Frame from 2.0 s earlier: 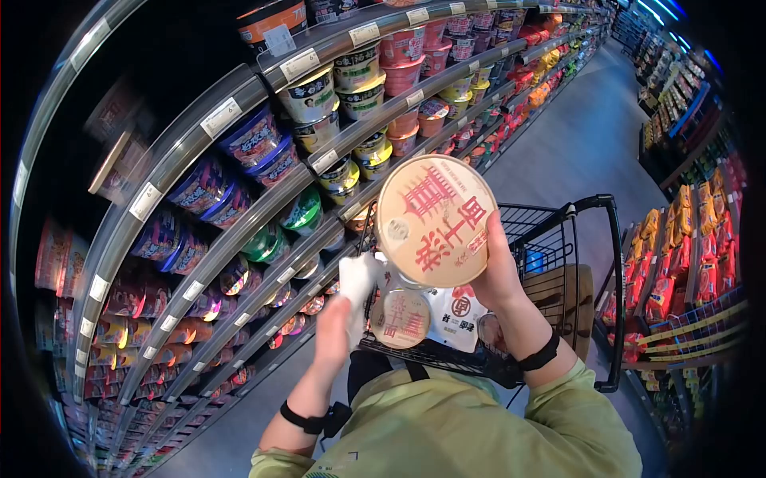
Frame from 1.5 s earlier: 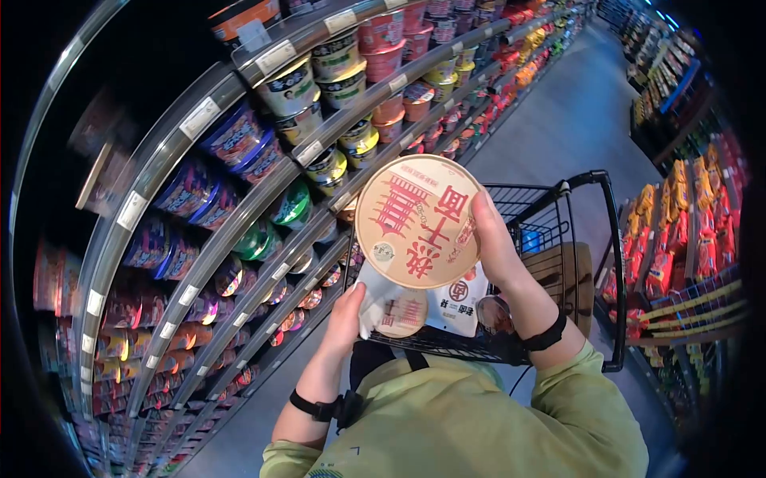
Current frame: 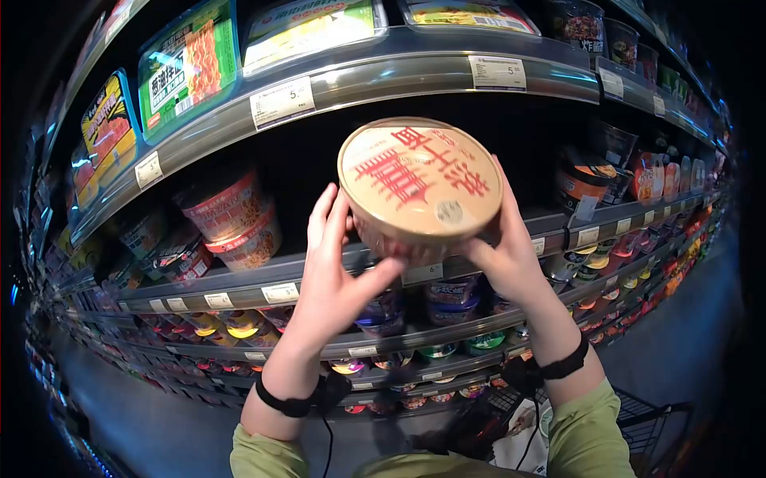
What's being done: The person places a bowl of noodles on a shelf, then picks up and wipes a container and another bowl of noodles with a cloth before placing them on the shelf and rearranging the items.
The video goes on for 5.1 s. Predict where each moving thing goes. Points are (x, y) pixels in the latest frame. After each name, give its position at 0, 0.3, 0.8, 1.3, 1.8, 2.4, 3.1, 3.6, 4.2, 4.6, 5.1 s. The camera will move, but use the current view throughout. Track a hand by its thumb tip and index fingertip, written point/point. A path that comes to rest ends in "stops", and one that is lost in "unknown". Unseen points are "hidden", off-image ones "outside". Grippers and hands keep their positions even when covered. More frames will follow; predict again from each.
beige noodle bowl with red lettering: (419, 189) (400, 169) stops
red wonton noodle bowl with black lid: outside outside outside outside outside (584, 442) (576, 447) (591, 473) (586, 472) (578, 462) (576, 463)
left hand: (399, 265)/(352, 188) (386, 205)/(359, 172) (380, 208)/(343, 175) (500, 388)/(513, 370) (531, 457)/(543, 442) outside/(528, 436) outside/(521, 442) outside/(554, 451) outside/(550, 448) outside/(538, 445) outside/(535, 441)
right hand: (447, 245)/(494, 158) (426, 182)/(453, 140) (439, 189)/(464, 155) (635, 403)/(640, 391) outside/(592, 477) (612, 436)/(608, 415) (618, 448)/(601, 418) (626, 444)/(604, 430) (633, 433)/(604, 415) (615, 469)/(614, 420) (603, 475)/(609, 428)

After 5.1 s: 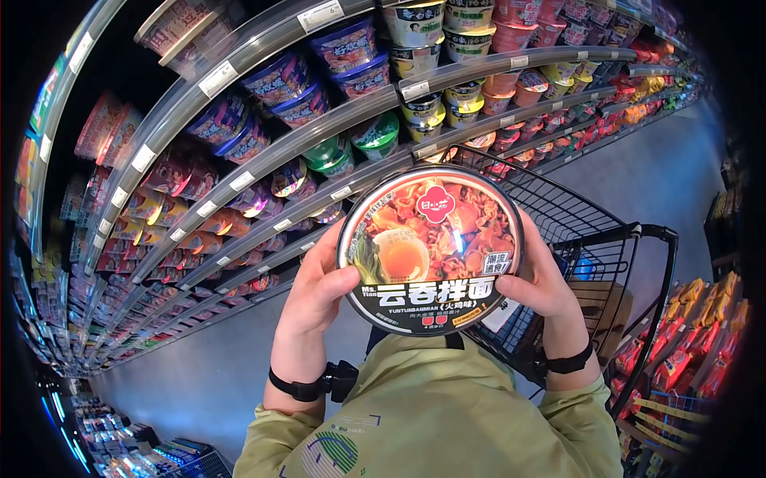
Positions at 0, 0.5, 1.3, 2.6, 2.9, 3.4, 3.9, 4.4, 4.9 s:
red wonton noodle bowl with black lid: (430, 250) (432, 245) (411, 235) (168, 306) (164, 307) (153, 304) (147, 309) stops
left hand: (356, 273)/(365, 215) (356, 263)/(372, 210) (339, 246)/(346, 211) (157, 331)/(165, 298) (154, 327)/(163, 298) (151, 322)/(160, 295) (151, 325)/(160, 301) stops
right hand: (496, 285)/(495, 201) (499, 283)/(498, 196) (468, 307)/(471, 195) (189, 342)/(184, 268) (181, 343)/(183, 276) (172, 339)/(177, 275) (165, 341)/(172, 280) stops

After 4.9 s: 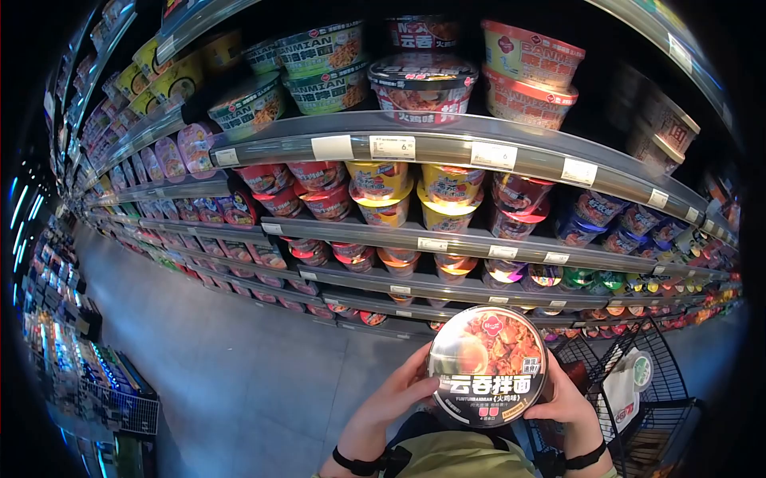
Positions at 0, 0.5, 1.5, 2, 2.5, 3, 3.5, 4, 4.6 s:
red wonton noodle bowl with black lid: (487, 367) (494, 338) (384, 271) (342, 250) (328, 246) (335, 246) (338, 241) (348, 250) (354, 256)
left hand: (437, 380)/(438, 341) (445, 363)/(434, 326) (327, 275)/(349, 259) (289, 254)/(317, 242) (267, 244)/(295, 234) (274, 245)/(300, 233) (282, 244)/(307, 234) (295, 241)/(324, 254) (310, 256)/(327, 252)
right hand: (520, 421)/(529, 340) (542, 383)/(529, 301) (420, 326)/(443, 248) (375, 288)/(404, 217) (387, 205)/(405, 158) (379, 224)/(395, 189) (367, 289)/(394, 204) (384, 254)/(407, 218) (394, 253)/(412, 228)

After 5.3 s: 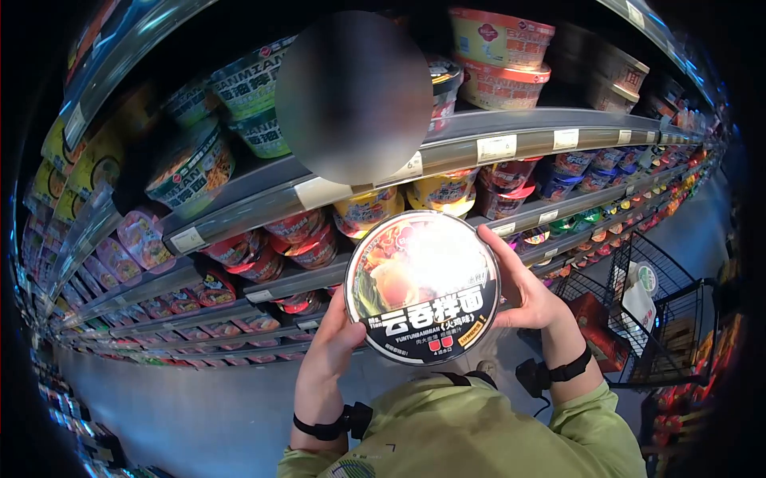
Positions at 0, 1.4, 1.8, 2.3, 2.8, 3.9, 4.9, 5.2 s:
white cloth: (637, 302) (627, 308) (648, 220) (613, 256) (644, 212) hidden hidden hidden
red wonton noodle bowl with black lid: (421, 288) (621, 258) (626, 248) (610, 237) (630, 246) (626, 227) (550, 160) (513, 128)
left hand: (362, 327)/(363, 274) (616, 263)/(591, 244) (623, 259)/(602, 242) (610, 261)/(580, 235) (633, 275)/(609, 226) (634, 261)/(600, 217) (565, 208)/(485, 167) (514, 195)/(393, 119)
right hand: (487, 335)/(479, 227) (644, 301)/(641, 298) (659, 241)/(653, 217) (639, 288)/(631, 267) (665, 237)/(655, 214) (638, 217)/(621, 213) (622, 202)/(612, 174) (571, 166)/(548, 96)

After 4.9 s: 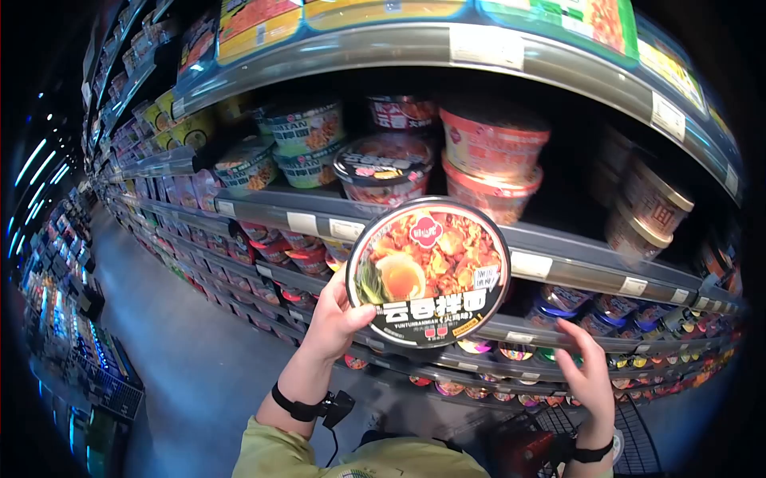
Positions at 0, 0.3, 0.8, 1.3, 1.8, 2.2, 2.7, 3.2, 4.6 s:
red wonton noodle bowl with black lid: (427, 272) (367, 233) (356, 139) (369, 126) (348, 152) (361, 166) (346, 144) (359, 137) (382, 132)
left hand: (376, 310)/(374, 255) (302, 271)/(304, 201) (294, 149)/(308, 132) (311, 137)/(326, 124) (286, 163)/(301, 147) (306, 180)/(319, 169) (288, 153)/(316, 148) (297, 138)/(327, 144) (346, 162)/(340, 148)
right hand: (557, 357)/(563, 321) (421, 284)/(443, 213) (381, 166)/(401, 128) (394, 155)/(419, 117) (373, 165)/(393, 145) (385, 171)/(405, 169) (368, 147)/(378, 156) (392, 135)/(396, 152) (384, 164)/(425, 148)

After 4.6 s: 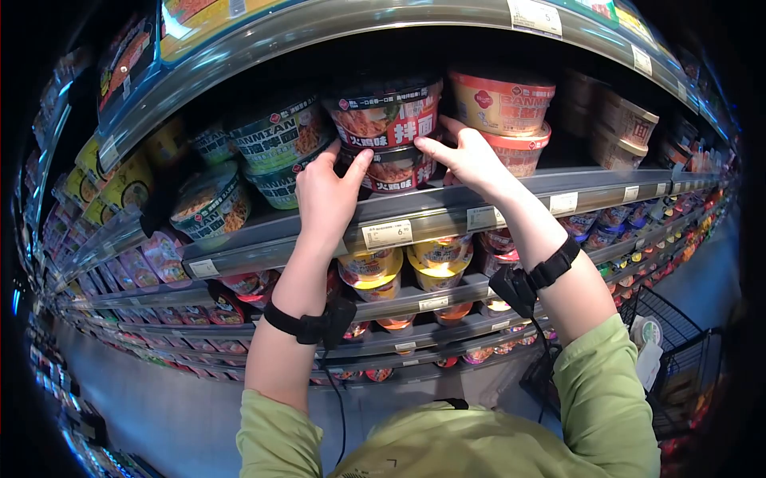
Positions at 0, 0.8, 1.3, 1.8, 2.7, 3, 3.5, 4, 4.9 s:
left hand: (362, 154)/(340, 143) (358, 163)/(352, 152) (357, 166)/(356, 153) (349, 190)/(345, 166) (554, 225)/(552, 203) (555, 211)/(552, 198) (556, 213)/(554, 200) (558, 219)/(558, 194) (556, 229)/(557, 202)
right hand: (416, 144)/(436, 121) (432, 135)/(441, 123) (435, 132)/(437, 122) (480, 182)/(477, 163) (605, 205)/(603, 191) (602, 201)/(601, 192) (590, 206)/(587, 192) (583, 209)/(580, 192) (575, 199)/(578, 197)

